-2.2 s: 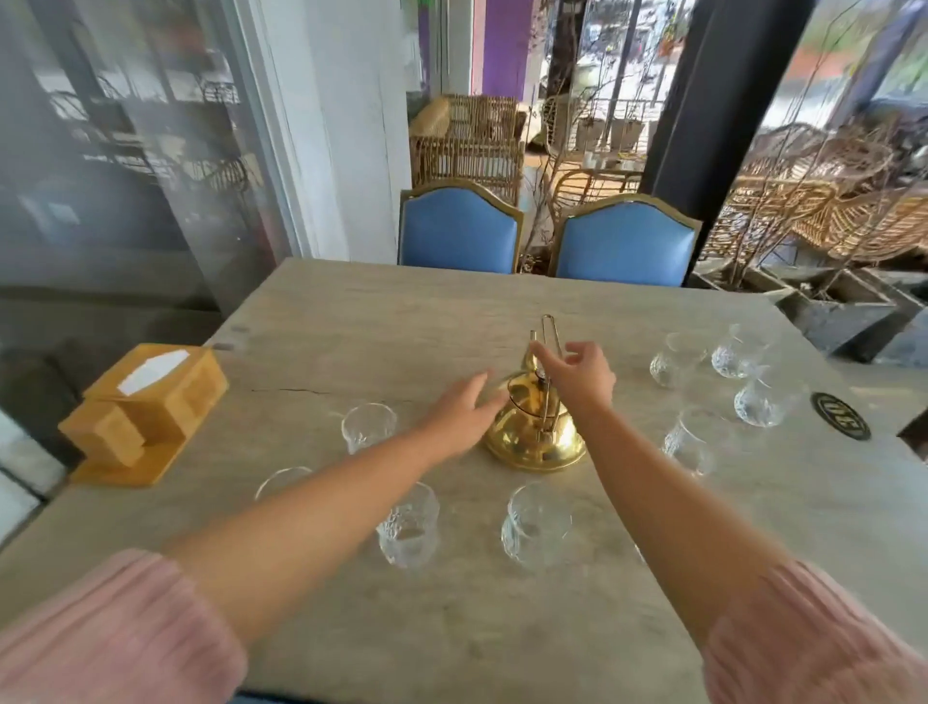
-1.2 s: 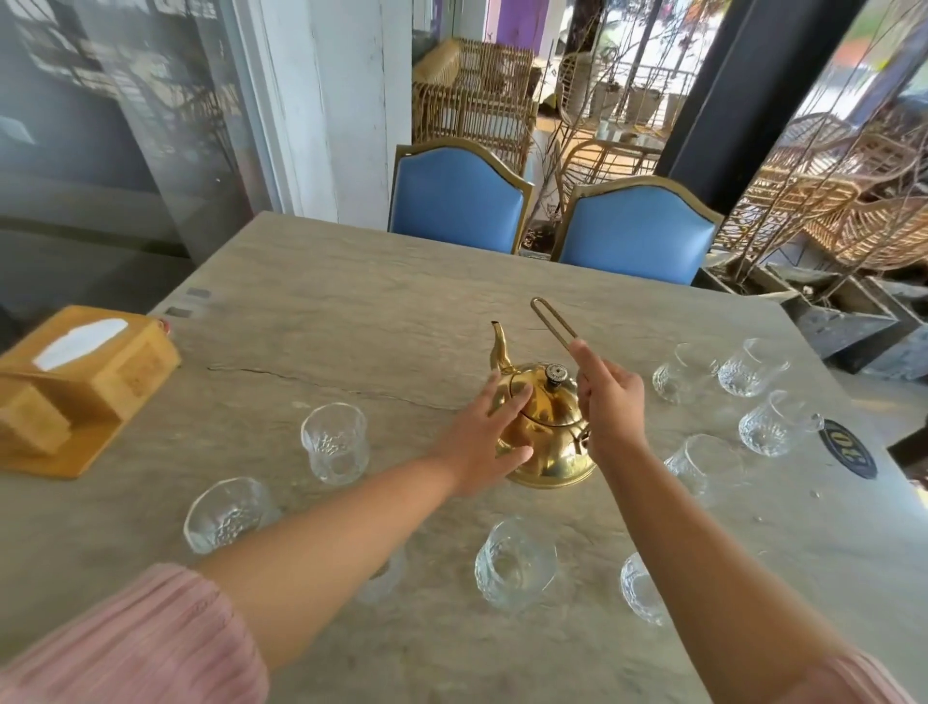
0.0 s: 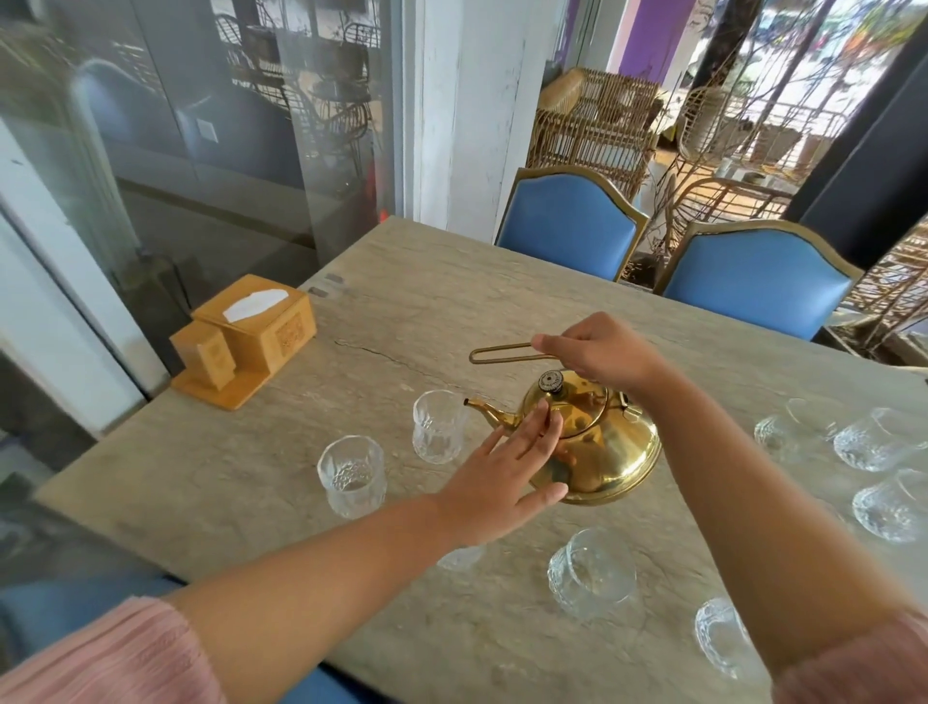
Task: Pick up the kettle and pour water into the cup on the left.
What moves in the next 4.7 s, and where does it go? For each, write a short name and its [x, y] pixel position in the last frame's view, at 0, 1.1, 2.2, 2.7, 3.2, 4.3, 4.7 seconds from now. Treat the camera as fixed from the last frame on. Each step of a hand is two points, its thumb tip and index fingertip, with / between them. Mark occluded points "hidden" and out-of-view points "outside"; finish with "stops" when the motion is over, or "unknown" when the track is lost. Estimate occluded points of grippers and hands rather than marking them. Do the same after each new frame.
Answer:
gold metal kettle: [587, 437] [582, 438] [590, 437] [612, 432] [625, 496] outside outside
left hand: [567, 487]/[562, 411] [566, 491]/[555, 411] [570, 491]/[559, 411] [604, 470]/[600, 393] [580, 458]/[609, 390] outside/[501, 623] [427, 691]/[488, 616]
right hand: [528, 335]/[577, 366] [505, 344]/[556, 371] [515, 342]/[568, 370] [607, 318]/[661, 358] [659, 302]/[748, 360] [505, 549]/[521, 575] [479, 526]/[519, 558]

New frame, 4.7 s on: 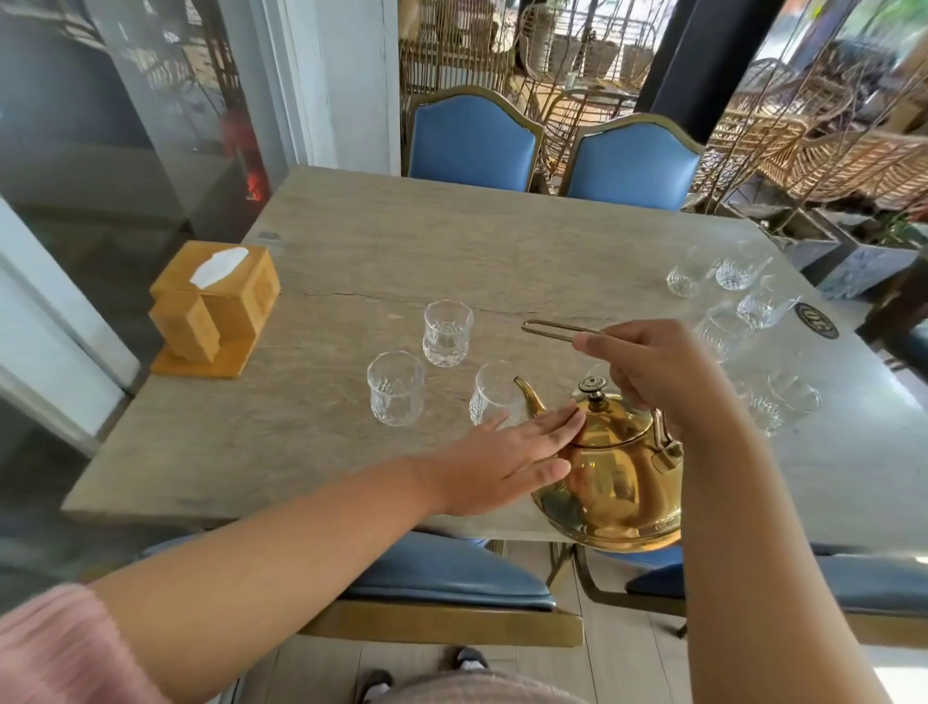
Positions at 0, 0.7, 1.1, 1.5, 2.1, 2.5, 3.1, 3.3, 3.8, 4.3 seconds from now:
gold metal kettle: [609, 469] [610, 466] [613, 463] [613, 464] [609, 462] [614, 470] [579, 453] [531, 447] [486, 434] [489, 443]
left hand: [564, 461]/[579, 410] [567, 457]/[579, 411] [570, 456]/[580, 411] [570, 454]/[580, 410] [567, 454]/[575, 408] [579, 463]/[591, 409] [543, 459]/[568, 382] [492, 452]/[515, 377] [445, 448]/[463, 375] [443, 454]/[462, 387]
right hand: [573, 335]/[592, 361] [557, 329]/[591, 364] [555, 332]/[583, 366] [550, 331]/[568, 356] [543, 331]/[559, 356] [595, 341]/[596, 354] [599, 298]/[583, 305] [539, 293]/[520, 301] [444, 297]/[439, 311] [426, 313]/[435, 331]

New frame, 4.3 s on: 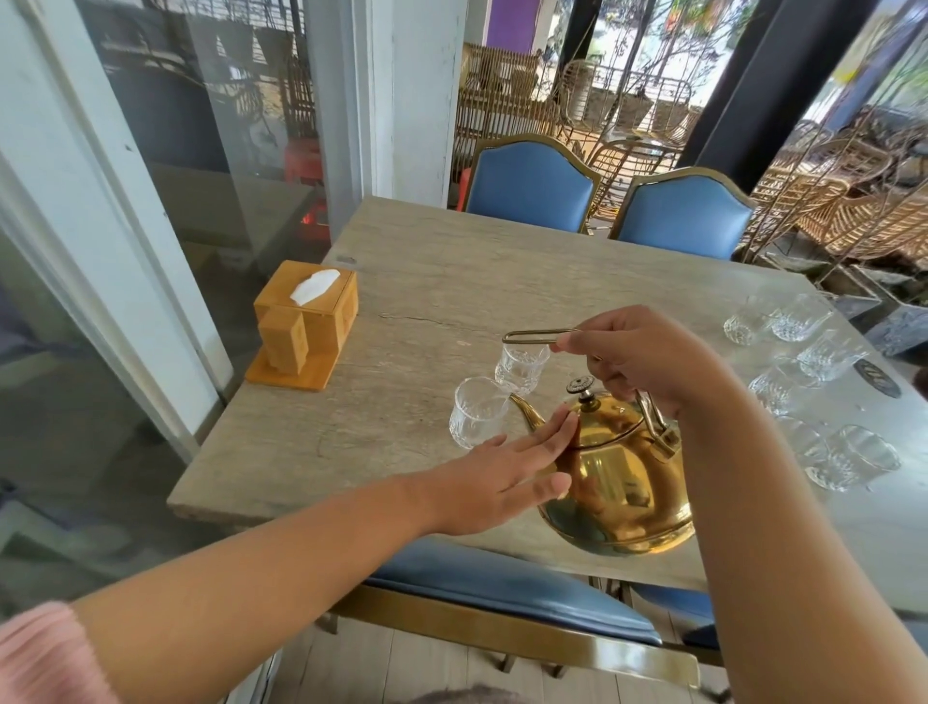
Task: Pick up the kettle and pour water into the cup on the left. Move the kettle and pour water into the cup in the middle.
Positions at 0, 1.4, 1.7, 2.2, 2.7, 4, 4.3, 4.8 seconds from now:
gold metal kettle: [612, 470] [610, 460] [612, 462] [614, 467] [753, 490] [899, 499] [892, 498] [879, 493]
left hand: [566, 478]/[579, 415] [561, 470]/[572, 410] [563, 470]/[573, 412] [581, 471]/[588, 409] [743, 509]/[744, 414] [871, 520]/[846, 452] [861, 513]/[834, 449] [846, 506]/[822, 445]
right hand: [555, 343]/[555, 361] [538, 340]/[556, 357] [540, 340]/[553, 360] [594, 337]/[579, 348] [815, 334]/[761, 339] [837, 383]/[832, 404] [818, 381]/[816, 401] [803, 378]/[804, 397]

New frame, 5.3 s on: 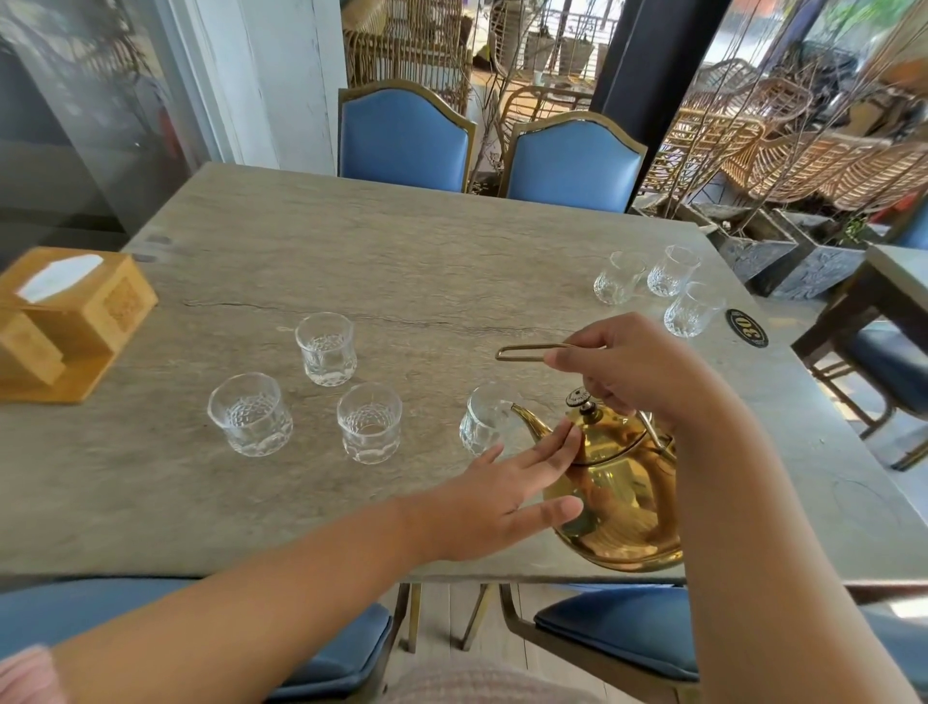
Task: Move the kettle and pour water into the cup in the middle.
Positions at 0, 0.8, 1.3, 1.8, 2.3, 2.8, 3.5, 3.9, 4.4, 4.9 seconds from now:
gold metal kettle: [618, 485] [617, 494] [618, 510] [721, 529] outside outside outside outside outside outside
left hand: [577, 502]/[581, 429] [582, 512]/[584, 437] [602, 523]/[606, 441] [725, 537]/[730, 445] outside outside outside/[922, 455] [919, 521]/[892, 442] [909, 506]/[881, 427] [909, 505]/[876, 425]
right hand: [544, 356]/[564, 373] [556, 361]/[565, 382] [641, 362]/[622, 377] [825, 368]/[838, 421] outside outside outside [885, 366]/[893, 402] [859, 352]/[866, 389] [849, 351]/[850, 388]

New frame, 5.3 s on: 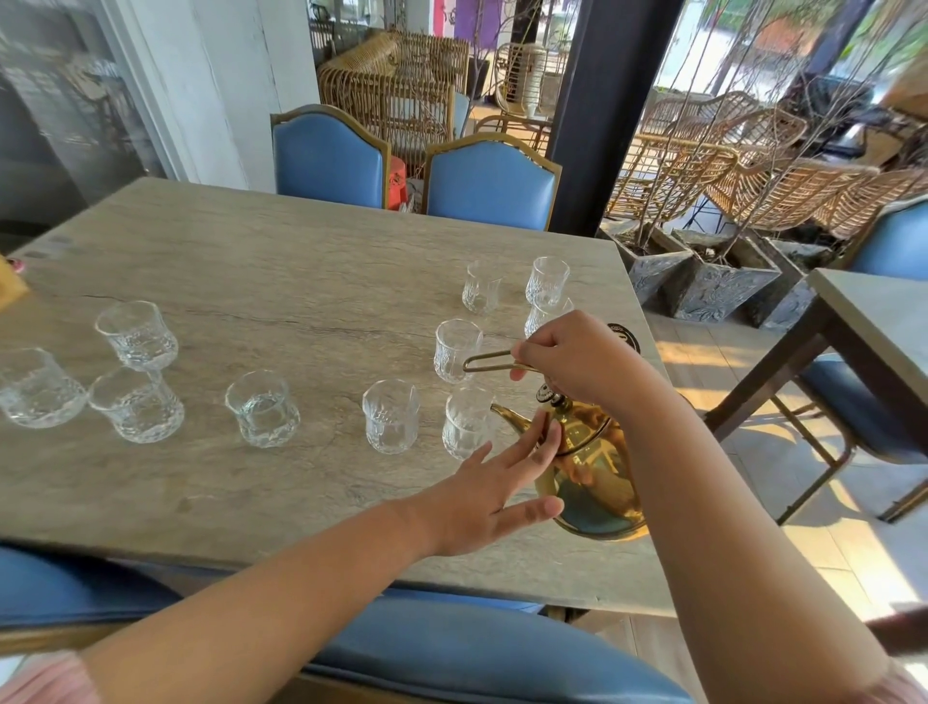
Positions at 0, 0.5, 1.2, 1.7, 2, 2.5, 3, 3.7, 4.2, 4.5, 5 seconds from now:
gold metal kettle: [592, 466] [590, 466] [588, 466] [594, 473] [606, 487] [596, 490] [490, 491] [458, 471] stops
left hand: [561, 503]/[561, 419] [559, 505]/[559, 422] [558, 506]/[558, 422] [564, 507]/[567, 423] [581, 514]/[587, 436] [569, 531]/[579, 432] [452, 524]/[466, 421] [417, 506]/[430, 411] [413, 503]/[428, 408] stops
right hand: [510, 341]/[507, 377] [503, 344]/[503, 378] [502, 342]/[501, 377] [530, 345]/[524, 376] [578, 356]/[601, 396] [568, 338]/[611, 384] [450, 343]/[457, 369] [391, 338]/[398, 361] [386, 333]/[401, 357] [384, 335]/[400, 356] [380, 338]/[397, 359]

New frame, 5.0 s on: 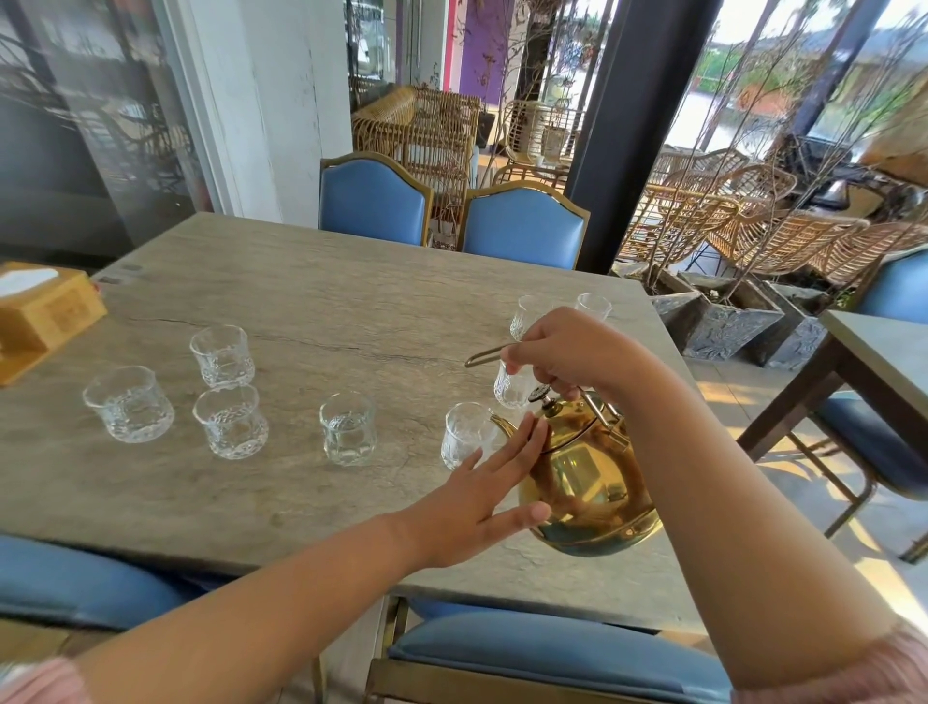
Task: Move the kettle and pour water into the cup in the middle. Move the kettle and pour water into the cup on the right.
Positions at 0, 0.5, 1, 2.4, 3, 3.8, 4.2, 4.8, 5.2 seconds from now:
gold metal kettle: [587, 475] [586, 472] [588, 474] outside outside [785, 386] [748, 348] [725, 349] [694, 344]
left hand: [552, 511]/[552, 424] [551, 509]/[548, 421] [551, 511]/[548, 421] outside outside [810, 420]/[760, 377] [766, 372]/[718, 346] [735, 379]/[677, 343] [716, 340]/[639, 331]
right hand: [507, 358]/[515, 378] [499, 355]/[504, 376] [493, 358]/[502, 378] outside outside [752, 318]/[782, 334] [714, 291]/[736, 300] [707, 295]/[709, 306] [652, 290]/[648, 299]

